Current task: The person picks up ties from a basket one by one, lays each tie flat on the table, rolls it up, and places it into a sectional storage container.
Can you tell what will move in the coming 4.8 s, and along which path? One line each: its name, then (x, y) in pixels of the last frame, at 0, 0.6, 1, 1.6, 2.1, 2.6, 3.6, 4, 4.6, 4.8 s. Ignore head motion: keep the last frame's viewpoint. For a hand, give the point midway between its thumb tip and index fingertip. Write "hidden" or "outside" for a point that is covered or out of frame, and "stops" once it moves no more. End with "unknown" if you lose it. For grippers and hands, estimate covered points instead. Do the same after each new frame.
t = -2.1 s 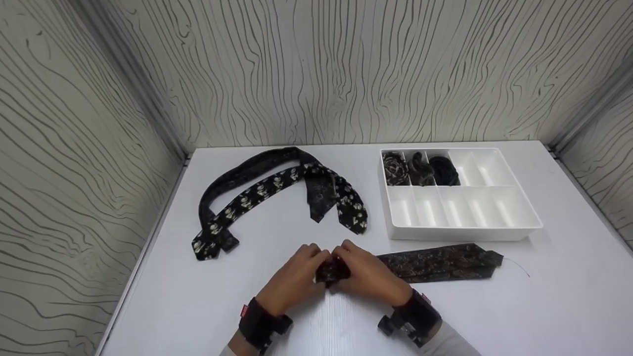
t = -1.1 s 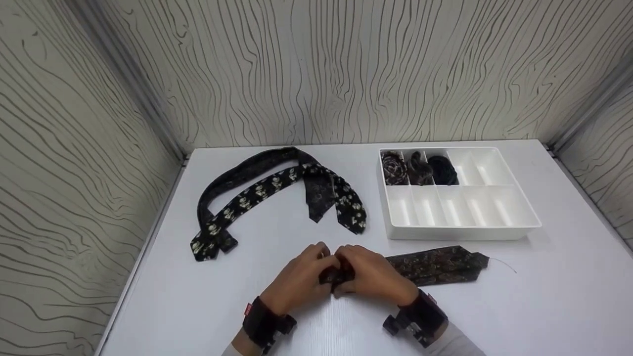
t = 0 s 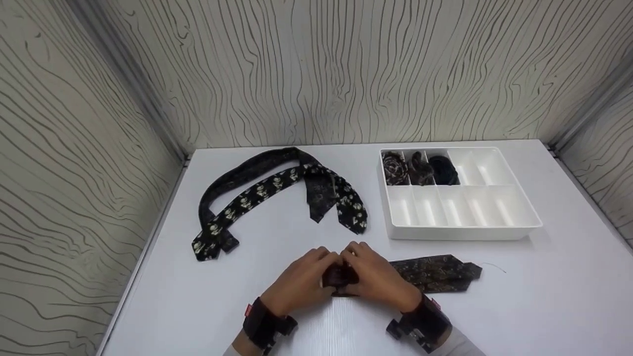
brown patterned tie: (405, 273) (406, 274) (406, 273) (348, 281) (347, 282) (351, 282) (355, 284) stops
left hand: (347, 285) (353, 290) (354, 290) (356, 293) (354, 293) (359, 293) stops
right hand: (345, 286) (351, 289) (353, 290) (350, 292) (351, 293) (354, 292) (356, 294) (360, 292) (364, 290) (365, 289)

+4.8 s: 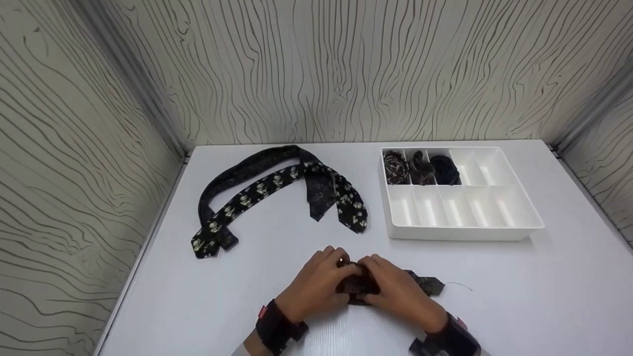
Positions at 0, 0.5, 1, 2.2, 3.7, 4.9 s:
brown patterned tie: (358, 283) (361, 284) (362, 285) (365, 287) (344, 257) (353, 267)
left hand: (362, 290) (365, 291) (368, 293) (374, 287) (354, 263) (361, 273)
right hand: (364, 289) (365, 290) (366, 289) (372, 291) (376, 264) (358, 275)

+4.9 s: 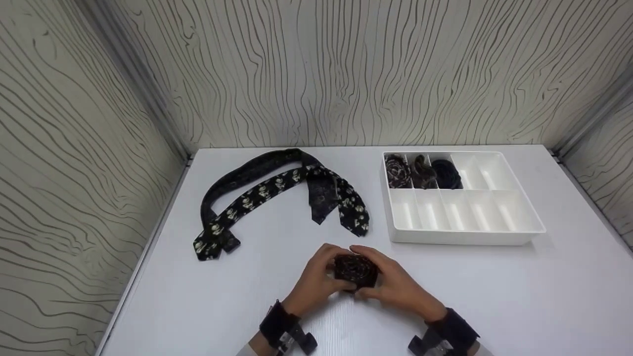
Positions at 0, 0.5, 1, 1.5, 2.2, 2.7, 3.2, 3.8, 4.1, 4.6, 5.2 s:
brown patterned tie: (355, 270) (362, 267) (374, 247) (404, 204) (401, 199) (402, 199) (402, 204) stops
left hand: (363, 276) (366, 274) (366, 243) (379, 231) (401, 230) (402, 230) (402, 232) (373, 237) (310, 227) (224, 242) (219, 248)
right hand: (360, 278) (364, 276) (379, 254) (414, 209) (413, 205) (415, 208) (414, 214) (411, 216) (391, 220) (369, 224) (372, 229)

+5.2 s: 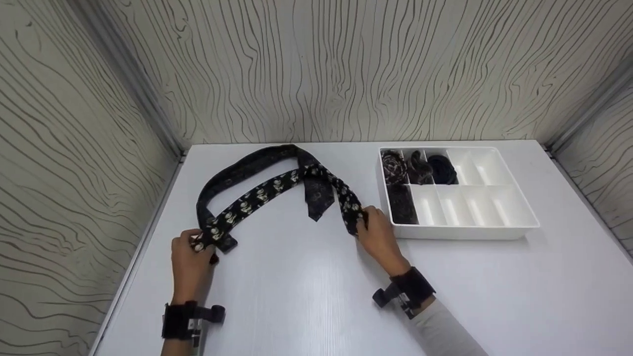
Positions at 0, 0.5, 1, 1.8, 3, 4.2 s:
black tie with white flowers: (278, 184) (297, 193) (346, 233) (378, 269) (371, 267) (409, 264)
left hand: (214, 246) (221, 237) (224, 246) (234, 259) (247, 265) (282, 264)
right hand: (369, 226) (393, 229) (474, 238) (540, 255) (384, 280) (381, 283)

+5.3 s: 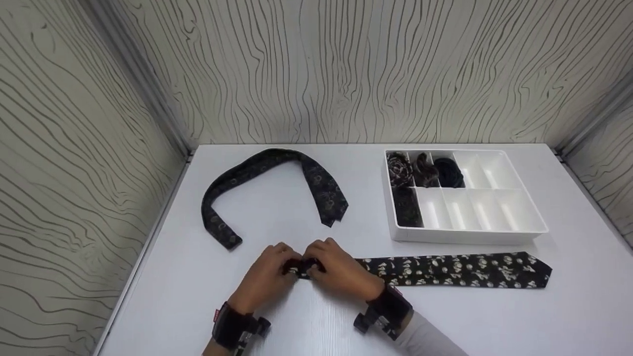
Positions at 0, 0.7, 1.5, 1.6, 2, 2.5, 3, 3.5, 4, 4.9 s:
black tie with white flowers: (415, 270) (419, 270) (422, 269) (422, 269) (419, 270) (418, 270) (417, 270) (408, 268) (402, 268) (400, 267)
left hand: (306, 275) (309, 274) (328, 281) (329, 281) (329, 281) (332, 283) (338, 281) (342, 283) (329, 283) (336, 280)
right hand: (314, 273) (314, 277) (326, 280) (328, 280) (332, 281) (335, 281) (340, 281) stops

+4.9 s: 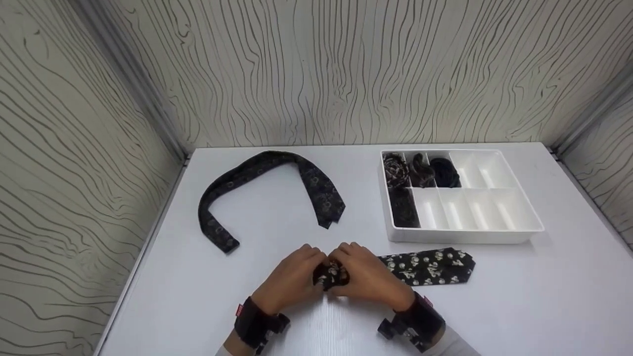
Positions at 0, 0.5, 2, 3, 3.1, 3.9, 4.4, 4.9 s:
black tie with white flowers: (398, 267) (396, 268) (340, 271) stops
left hand: (334, 282) (337, 285) (340, 279) (345, 283) stops

